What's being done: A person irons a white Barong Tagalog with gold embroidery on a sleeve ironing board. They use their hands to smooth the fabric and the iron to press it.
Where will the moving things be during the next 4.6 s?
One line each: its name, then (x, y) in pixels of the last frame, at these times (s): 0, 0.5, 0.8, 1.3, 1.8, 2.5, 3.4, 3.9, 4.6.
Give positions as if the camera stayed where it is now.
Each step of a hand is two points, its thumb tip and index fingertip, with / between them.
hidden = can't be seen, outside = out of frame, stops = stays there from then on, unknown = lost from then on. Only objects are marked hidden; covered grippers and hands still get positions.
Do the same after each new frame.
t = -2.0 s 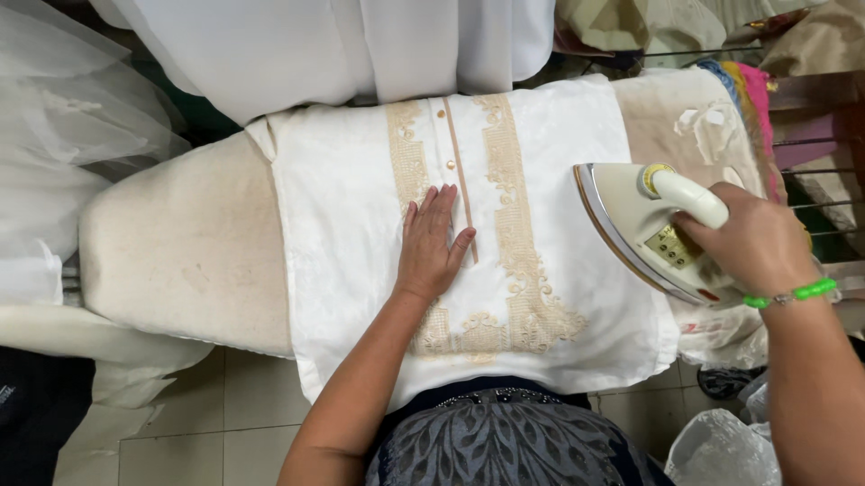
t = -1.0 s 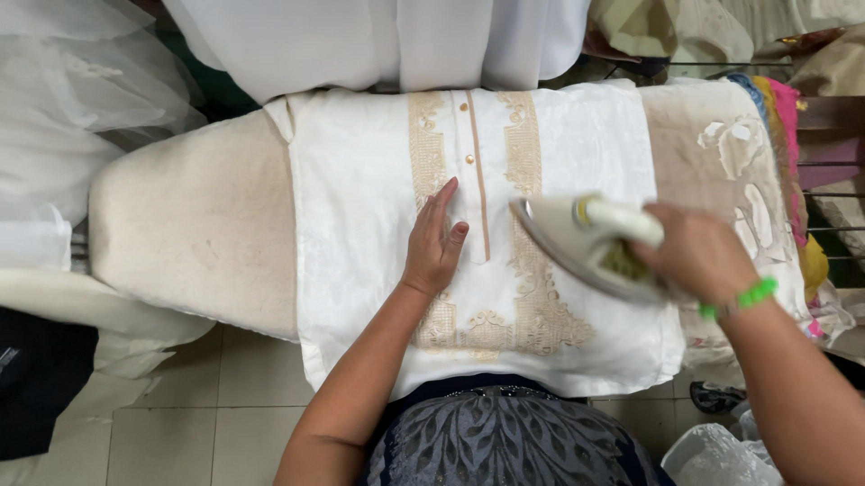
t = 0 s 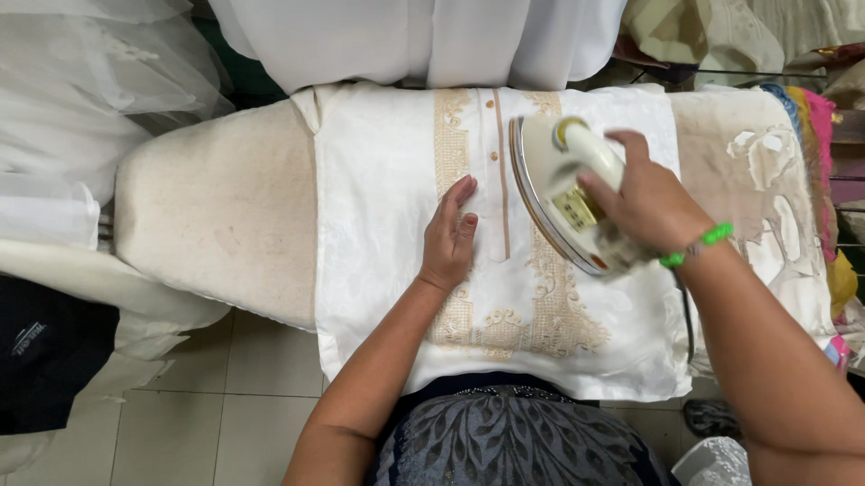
cream electric iron: (574, 193) (547, 201) (547, 158) (679, 228) (675, 194) (626, 278) (667, 357) (679, 336) (615, 261)
white barong shirt with gold embroidery: (500, 244) (500, 244) (500, 244) (500, 244) (500, 244) (500, 244) (501, 234) (501, 218) (501, 223)
left hand: (473, 224)/(469, 188) (473, 222)/(472, 189) (474, 220)/(469, 187) (494, 227)/(485, 193) (515, 243)/(510, 200) (499, 232)/(485, 192) (522, 237)/(515, 191) (522, 165)/(516, 123) (474, 289)/(464, 243)
right hand: (575, 195)/(605, 149) (554, 201)/(571, 141) (556, 140)/(574, 87) (695, 220)/(720, 166) (698, 191)/(702, 135) (655, 308)/(624, 246) (715, 399)/(682, 326) (720, 377)/(707, 303) (637, 279)/(631, 221)

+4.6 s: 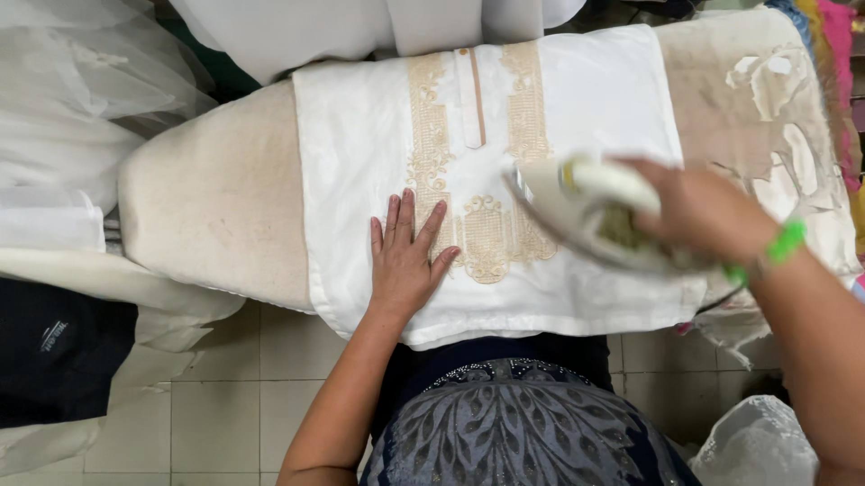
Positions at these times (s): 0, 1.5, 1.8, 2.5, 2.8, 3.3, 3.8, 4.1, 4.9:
cream electric iron: (599, 213) (547, 137) (607, 288) (632, 214) (699, 336) (787, 313) (640, 122) (660, 138) (704, 252)
left hand: (458, 257)/(443, 211) (457, 257)/(440, 212) (458, 259)/(442, 213) (457, 253)/(441, 210) (554, 218)/(562, 169) (592, 164)/(596, 119) (570, 322)/(567, 296) (635, 351)/(671, 290) (609, 324)/(620, 288)
right hand: (620, 229)/(613, 169) (577, 141)/(571, 88) (645, 317)/(628, 252) (682, 228)/(650, 169) (756, 367)/(714, 301) (860, 352)/(833, 276) (691, 118)/(664, 63) (704, 132)/(669, 81) (760, 266)/(711, 205)

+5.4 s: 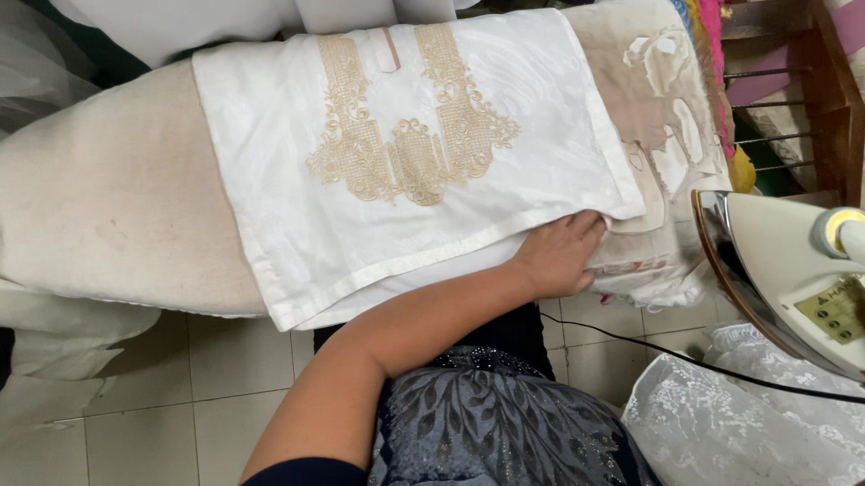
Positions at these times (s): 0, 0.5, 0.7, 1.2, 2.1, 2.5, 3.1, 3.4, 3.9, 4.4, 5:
cream electric iron: (671, 217) (733, 215) (618, 132) (536, 214) (342, 221) (446, 188) (411, 205) (283, 168) (299, 257) (554, 158) (331, 134)
white barong shirt with gold embroidery: (414, 159) (410, 148) (413, 148) (413, 148) (402, 141) (398, 140) (388, 142) (391, 140) (394, 141) (392, 143) (404, 144)
left hand: (593, 280)/(605, 232) (545, 300)/(525, 237) (535, 313)/(523, 242) (339, 267)/(345, 248) (266, 272)/(224, 260) (252, 272)/(230, 267) (256, 284)/(227, 267) (262, 286)/(226, 268) (258, 284)/(224, 272) (246, 287)/(219, 277) (273, 289)/(284, 274)

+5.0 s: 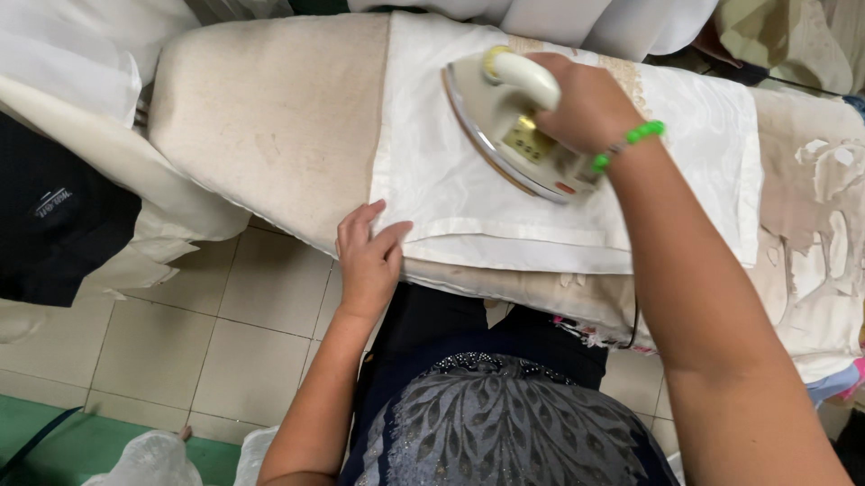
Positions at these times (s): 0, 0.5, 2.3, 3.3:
cream electric iron: (520, 124) (552, 265) hidden hidden
white barong shirt with gold embroidery: (568, 155) (570, 164) (578, 156) (560, 184)
left hand: (394, 245)/(412, 236) (390, 168)/(388, 136) (554, 276)/(567, 263) (459, 307)/(466, 310)
right hand: (549, 122)/(527, 67) (592, 299)/(560, 234) (777, 245)/(846, 198) (689, 320)/(687, 330)

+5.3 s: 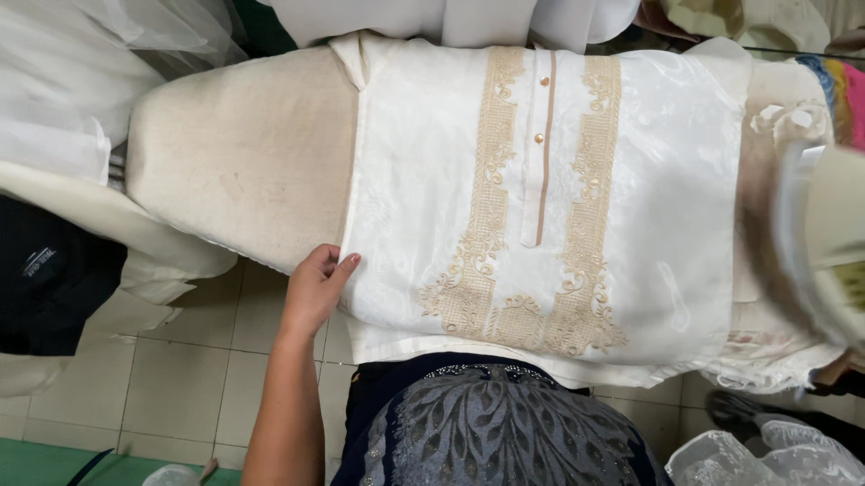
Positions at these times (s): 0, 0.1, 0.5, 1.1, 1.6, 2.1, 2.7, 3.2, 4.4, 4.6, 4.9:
cream electric iron: hidden (770, 264) (646, 132) (587, 326) (448, 129) (380, 276) (432, 133) (447, 242) (462, 146) (390, 192) (371, 173)
left hand: (356, 268)/(352, 273) (354, 264)/(348, 278) (352, 268)/(340, 285) (349, 265)/(339, 282) (350, 269)/(349, 276) (363, 288)/(370, 275) (424, 86)/(415, 108) (453, 218)/(433, 231) (457, 95)/(438, 106) (374, 155)/(361, 170) (352, 131)/(341, 148)

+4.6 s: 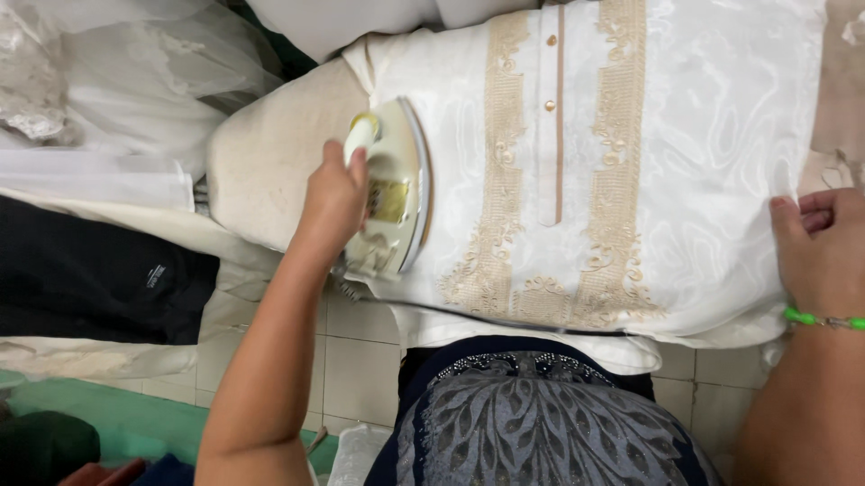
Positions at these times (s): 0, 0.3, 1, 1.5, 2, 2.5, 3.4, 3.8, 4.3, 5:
cream electric iron: (385, 189) (368, 172) (419, 253) (417, 184) (422, 176) (389, 234) (473, 215) (414, 176) (537, 278) (456, 220)
white barong shirt with gold embroidery: (570, 189) (574, 192) (572, 191) (574, 188) (574, 190) (571, 187) (559, 182) (559, 182) (553, 185) (518, 167)
left hand: (361, 157)/(357, 171) (342, 137)/(339, 154) (417, 248)/(408, 237) (417, 179)/(410, 163) (414, 155)/(402, 147) (375, 208)/(368, 220) (455, 175)/(456, 195) (335, 163)/(343, 165) (389, 125)/(378, 133) (338, 144)/(345, 149)
right hand: (783, 207)/(803, 218) (783, 210)/(802, 222) (784, 207)/(803, 220) (786, 207)/(807, 217) (786, 208)/(806, 217) (786, 206)/(805, 219) (496, 228)/(498, 198) (389, 171)/(418, 166) (556, 321)/(554, 292) (454, 241)/(463, 216)

